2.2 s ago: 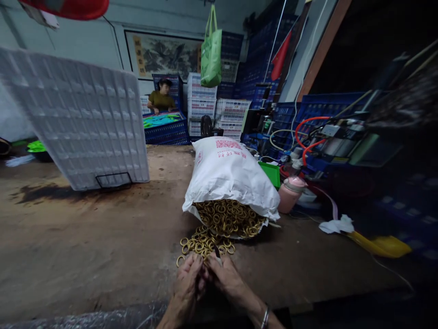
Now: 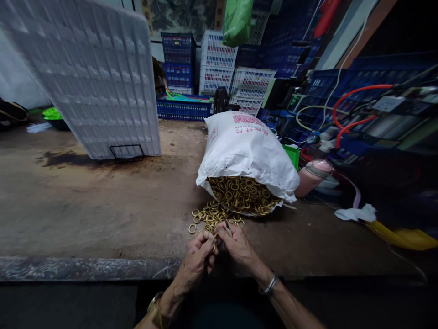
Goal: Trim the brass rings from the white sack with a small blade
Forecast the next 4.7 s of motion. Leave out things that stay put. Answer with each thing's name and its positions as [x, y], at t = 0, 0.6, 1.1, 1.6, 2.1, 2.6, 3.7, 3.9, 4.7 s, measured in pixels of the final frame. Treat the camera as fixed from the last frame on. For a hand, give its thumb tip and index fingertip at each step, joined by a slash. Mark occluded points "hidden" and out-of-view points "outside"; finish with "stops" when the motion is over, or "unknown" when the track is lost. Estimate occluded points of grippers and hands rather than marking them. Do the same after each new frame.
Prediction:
small blade with white handle: [228, 228] [218, 241] [226, 240] [219, 238] [226, 236] [227, 241] [219, 250] [227, 238] [216, 229]
bunch of brass rings: hidden hidden [183, 260] [192, 266] hidden hidden hidden hidden [195, 259]
brass ring: [216, 239] [211, 243] [184, 254] hidden hidden hidden hidden hidden hidden
brass ring: hidden hidden [214, 242] [215, 241] [216, 247] [215, 245] [212, 249] [215, 253] hidden
left hand: [215, 237]/[213, 243] [213, 238]/[209, 243] [189, 235]/[191, 241] [198, 244]/[197, 250] [215, 247]/[218, 242] [214, 248]/[216, 250] [213, 246]/[210, 255] [214, 254]/[212, 260] [201, 238]/[200, 244]
right hand: [217, 226]/[217, 237] [227, 246]/[216, 242] [222, 240]/[220, 237] [222, 242]/[217, 238] [216, 247]/[219, 247] [216, 240]/[220, 251] [225, 257]/[215, 249] [231, 242]/[224, 238] [218, 232]/[214, 230]

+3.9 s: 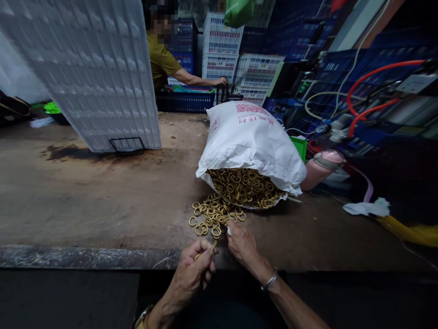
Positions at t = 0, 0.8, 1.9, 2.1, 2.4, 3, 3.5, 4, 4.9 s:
small blade with white handle: [228, 230] [216, 221] [226, 230] [226, 235] [216, 242] [218, 233] [205, 227] [217, 225] [226, 219]
bunch of brass rings: hidden [194, 250] [204, 260] [202, 261] [199, 262] [191, 265] [183, 257] hidden hidden
brass ring: hidden [213, 231] [213, 238] [213, 233] [209, 240] [199, 244] hidden hidden hidden
left hand: [213, 246]/[211, 252] [200, 230]/[199, 236] [211, 237]/[212, 246] [210, 235]/[209, 244] [208, 236]/[207, 246] [196, 243]/[198, 253] [186, 236]/[189, 241] [206, 227]/[206, 226] [212, 224]/[215, 228]
right hand: [231, 234]/[224, 230] [219, 224]/[214, 222] [215, 228]/[214, 237] [218, 232]/[215, 239] [221, 248]/[211, 244] [223, 238]/[216, 234] [210, 231]/[205, 228] [220, 229]/[211, 224] [215, 218]/[217, 226]

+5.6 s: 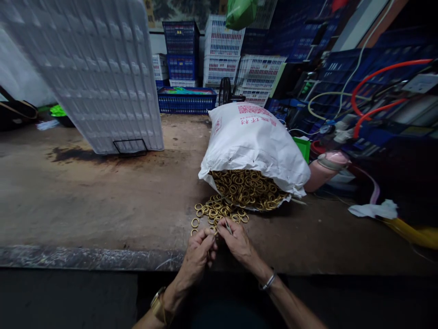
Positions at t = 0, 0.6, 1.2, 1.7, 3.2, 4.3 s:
small blade with white handle: [229, 228] [221, 241] [219, 233] [213, 232] [227, 228] [222, 244]
bunch of brass rings: hidden hidden [187, 271] [187, 266] [201, 252] [202, 250]
brass ring: hidden hidden [204, 237] [204, 237] [216, 243] [215, 243]
left hand: [216, 233]/[215, 241] [215, 237]/[213, 244] [193, 243]/[195, 252] [195, 243]/[193, 248] [216, 247]/[216, 248] [214, 239]/[212, 247]
right hand: [219, 225]/[220, 231] [227, 249]/[218, 243] [222, 236]/[215, 230] [218, 236]/[210, 226] [215, 234]/[216, 236] [224, 248]/[216, 247]

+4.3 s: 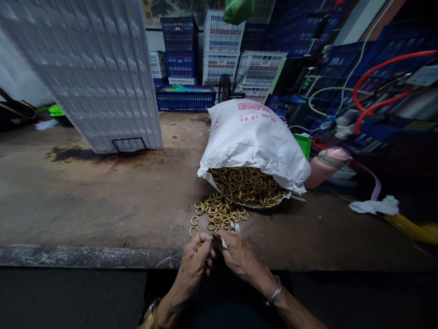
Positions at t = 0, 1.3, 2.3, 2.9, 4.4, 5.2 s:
small blade with white handle: [221, 241] [191, 237] [222, 234] [226, 231] [214, 247] [210, 226]
bunch of brass rings: [201, 248] [173, 269] [196, 247] [203, 263] [194, 251] [190, 266]
brass ring: [213, 240] [178, 252] hidden hidden hidden hidden
brass ring: [194, 232] [195, 231] [209, 237] [211, 239] [205, 243] hidden
left hand: [213, 237]/[211, 245] [181, 247]/[182, 245] [211, 238]/[212, 246] [209, 238]/[208, 247] [206, 242]/[204, 253] [197, 241]/[198, 244]
right hand: [224, 245]/[216, 244] [198, 242]/[194, 226] [211, 231]/[215, 244] [216, 230]/[216, 242] [220, 253]/[208, 248] [213, 230]/[209, 222]

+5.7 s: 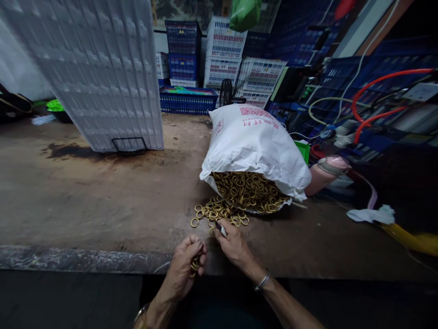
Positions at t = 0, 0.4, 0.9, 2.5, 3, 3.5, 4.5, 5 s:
small blade with white handle: [221, 228] [225, 232] [223, 238] [227, 241] [229, 244] [236, 242] [237, 239] [240, 237]
bunch of brass rings: [195, 265] [198, 253] hidden hidden hidden hidden hidden hidden
brass ring: [213, 232] [214, 245] [212, 243] hidden hidden hidden hidden hidden
left hand: [202, 240]/[200, 246] [213, 245]/[217, 241] [212, 241]/[212, 252] unknown
right hand: [217, 230]/[216, 233] [212, 240]/[215, 243] [212, 236]/[215, 245] [225, 245]/[223, 238] [227, 246]/[226, 240] [233, 246]/[230, 242] [227, 238]/[228, 247] [231, 239]/[229, 247]

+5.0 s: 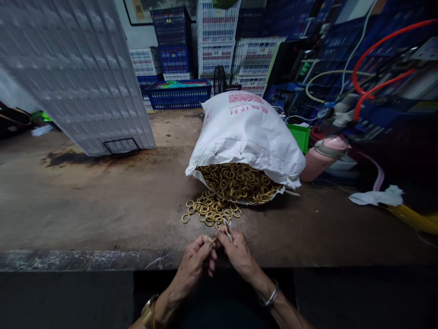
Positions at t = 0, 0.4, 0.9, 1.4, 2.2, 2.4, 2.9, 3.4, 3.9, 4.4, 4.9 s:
small blade with white handle: [228, 230] [219, 246] [224, 235] [217, 250] [229, 226] [230, 226] [226, 229] [224, 229] [214, 246] [227, 220] [221, 218]
brass ring: [214, 240] [212, 242] [212, 247] [208, 245] [201, 245] hidden hidden hidden hidden hidden [189, 258]
brass ring: hidden hidden hidden hidden [219, 226] [222, 230] [211, 238] [210, 240] [205, 241] [202, 243] [191, 252]
left hand: [212, 240]/[213, 249] [211, 240]/[210, 248] [212, 250]/[212, 260] [209, 247]/[207, 256] [200, 241]/[203, 240] [202, 237]/[203, 245] [209, 243]/[213, 246] [207, 241]/[207, 249] [206, 241]/[202, 249] [200, 245]/[203, 252] [192, 236]/[196, 242]
right hand: [218, 232]/[216, 241] [224, 253]/[213, 251] [227, 239]/[220, 238] [221, 255]/[210, 254] [228, 227]/[227, 225] [227, 228]/[226, 229] [212, 231]/[214, 238] [213, 232]/[213, 242] [222, 252]/[210, 245] [229, 224]/[224, 219] [221, 218]/[219, 217]

